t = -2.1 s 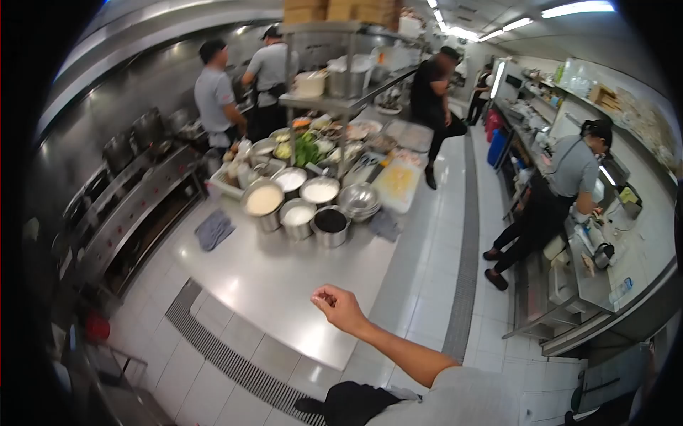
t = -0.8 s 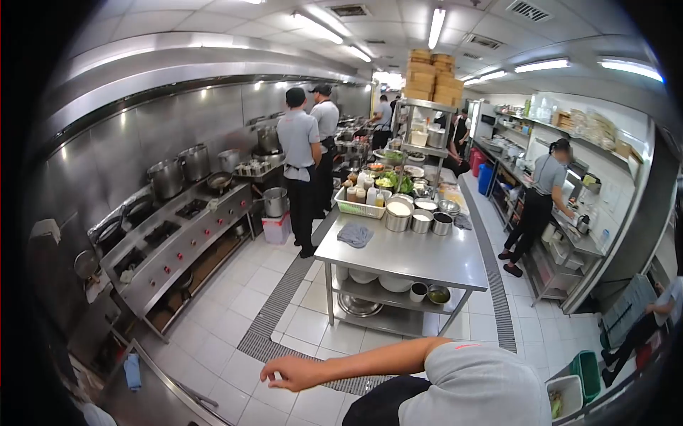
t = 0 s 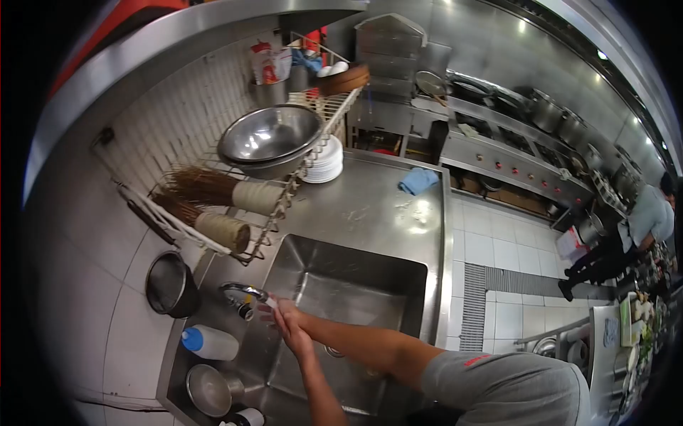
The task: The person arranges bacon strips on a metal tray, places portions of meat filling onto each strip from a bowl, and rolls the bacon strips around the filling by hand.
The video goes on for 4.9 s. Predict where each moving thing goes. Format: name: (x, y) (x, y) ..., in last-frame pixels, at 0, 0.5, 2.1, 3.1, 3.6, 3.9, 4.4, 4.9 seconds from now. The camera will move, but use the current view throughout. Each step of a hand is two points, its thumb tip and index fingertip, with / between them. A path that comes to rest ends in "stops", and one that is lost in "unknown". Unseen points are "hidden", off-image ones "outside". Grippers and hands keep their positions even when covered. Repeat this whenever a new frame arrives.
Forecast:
left hand: (277, 314)/(273, 304) (267, 298)/(270, 291) outside/(519, 421) unknown
right hand: (268, 319)/(267, 313) (266, 298)/(257, 298) outside unknown

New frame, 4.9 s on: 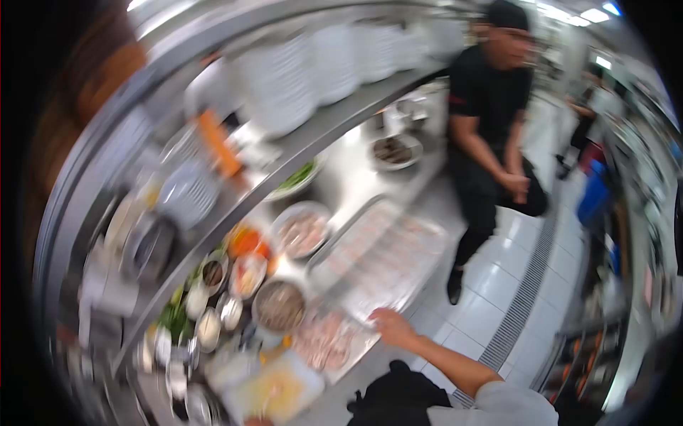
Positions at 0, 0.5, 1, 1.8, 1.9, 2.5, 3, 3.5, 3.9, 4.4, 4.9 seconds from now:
yellow-handled kitchen knife: (256, 363) (256, 363) (260, 381) (310, 384) (307, 386) (299, 385) (247, 415) (273, 405) (250, 387) (262, 375) (262, 375)
raw bacon strip: (268, 401) (263, 405) outside (279, 377) (280, 377) (280, 379) (280, 381) (280, 384) (277, 399) (282, 395) (322, 368)

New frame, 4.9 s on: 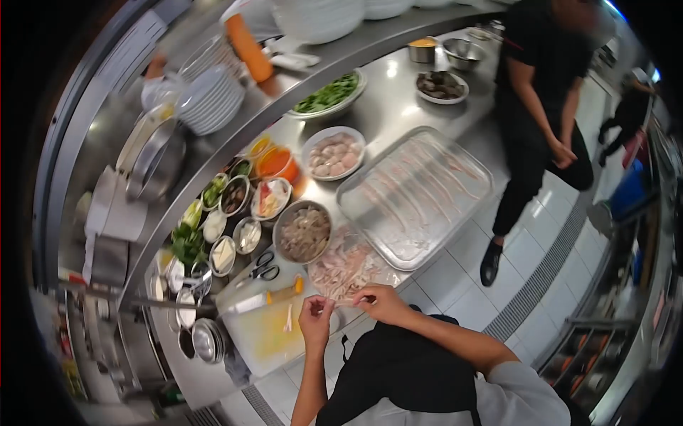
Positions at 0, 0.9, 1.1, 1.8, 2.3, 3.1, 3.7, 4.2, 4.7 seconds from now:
raw bacon strip: (339, 305) (361, 292) (367, 306) hidden hidden (330, 289) (340, 273) hidden hidden
left hand: (330, 305)/(320, 301) (300, 304)/(293, 300) (298, 300)/(292, 298) unknown
right hand: (360, 305)/(355, 301) (378, 302)/(370, 296) (383, 307)/(374, 302) unknown

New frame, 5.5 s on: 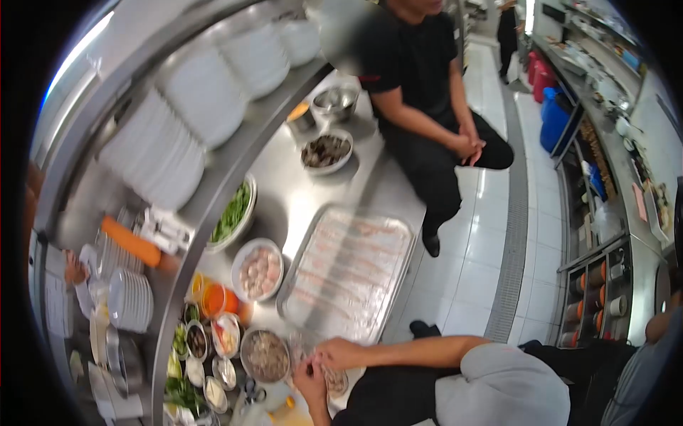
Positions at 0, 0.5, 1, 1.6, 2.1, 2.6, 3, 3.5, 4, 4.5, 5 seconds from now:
raw bacon strip: (309, 364) (325, 360) (326, 363) (327, 356) (331, 348) (336, 341) (339, 336) (350, 326) (352, 317) (358, 318) (342, 314)
right hand: (319, 359)/(322, 357) (331, 361)/(326, 357) (339, 359)/(334, 354) (336, 357)/(332, 352) unknown

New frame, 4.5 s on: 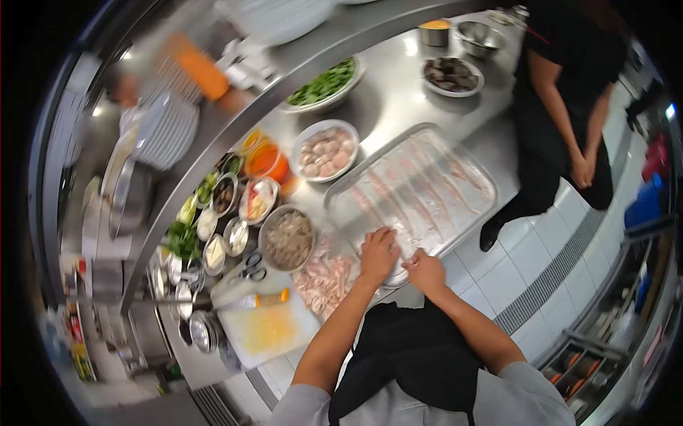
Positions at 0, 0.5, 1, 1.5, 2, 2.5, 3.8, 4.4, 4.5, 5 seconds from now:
raw bacon strip: (402, 251) (389, 238) stops
raw bacon strip: hidden hidden hidden (321, 289) (343, 283) (382, 281) (383, 279) (399, 267) stops
left hand: (396, 250)/(395, 234) (317, 292)/(313, 285) (318, 282)/(315, 277) (313, 293)/(309, 280) (346, 287)/(347, 282) (375, 283)/(372, 282) (374, 270)/(370, 278) (392, 262)/(395, 260) (400, 267)/(401, 258) (398, 264)/(396, 258)
right hand: (406, 266)/(416, 264) (414, 278)/(416, 271) (360, 296)/(356, 289) (344, 292)/(342, 282) (356, 286)/(348, 279) (399, 286)/(393, 276) (393, 282)/(391, 275) (401, 272)/(400, 260) (403, 265)/(402, 257) (408, 264)/(406, 263)

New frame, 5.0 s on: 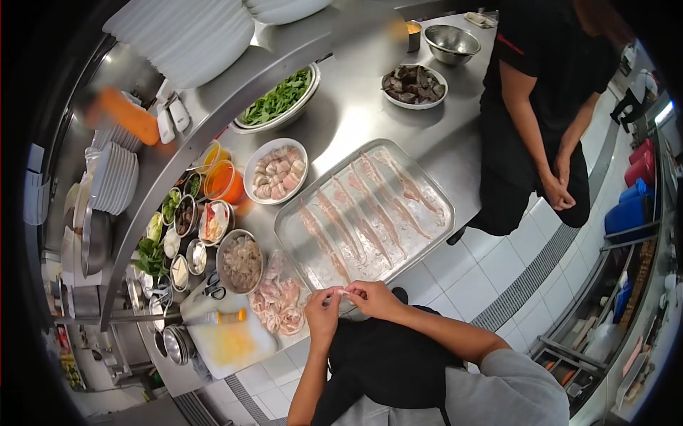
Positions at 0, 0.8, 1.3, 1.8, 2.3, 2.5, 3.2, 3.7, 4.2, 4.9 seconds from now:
raw bacon strip: (345, 292) (360, 256) (362, 263) (353, 257) stops
raw bacon strip: hidden hidden hidden (259, 302) (255, 314) (262, 318) (258, 309) (266, 302) (270, 311) (276, 300)
left hand: (340, 293)/(338, 287) (349, 240)/(347, 237) (356, 272)/(352, 257) (265, 305)/(260, 299) (250, 313)/(255, 308) (262, 317)/(263, 308) (262, 311)/(265, 310) (267, 309)/(271, 301) (268, 308)/(272, 298) (260, 315)/(258, 305)
right hand: (349, 294)/(348, 292) (363, 271)/(378, 274) (368, 274)/(377, 270) (345, 304)/(345, 301) (257, 321)/(253, 306) (263, 319)/(261, 313) (260, 317)/(265, 314) (264, 297)/(265, 297) (271, 317)/(266, 303) (292, 295)/(293, 290)

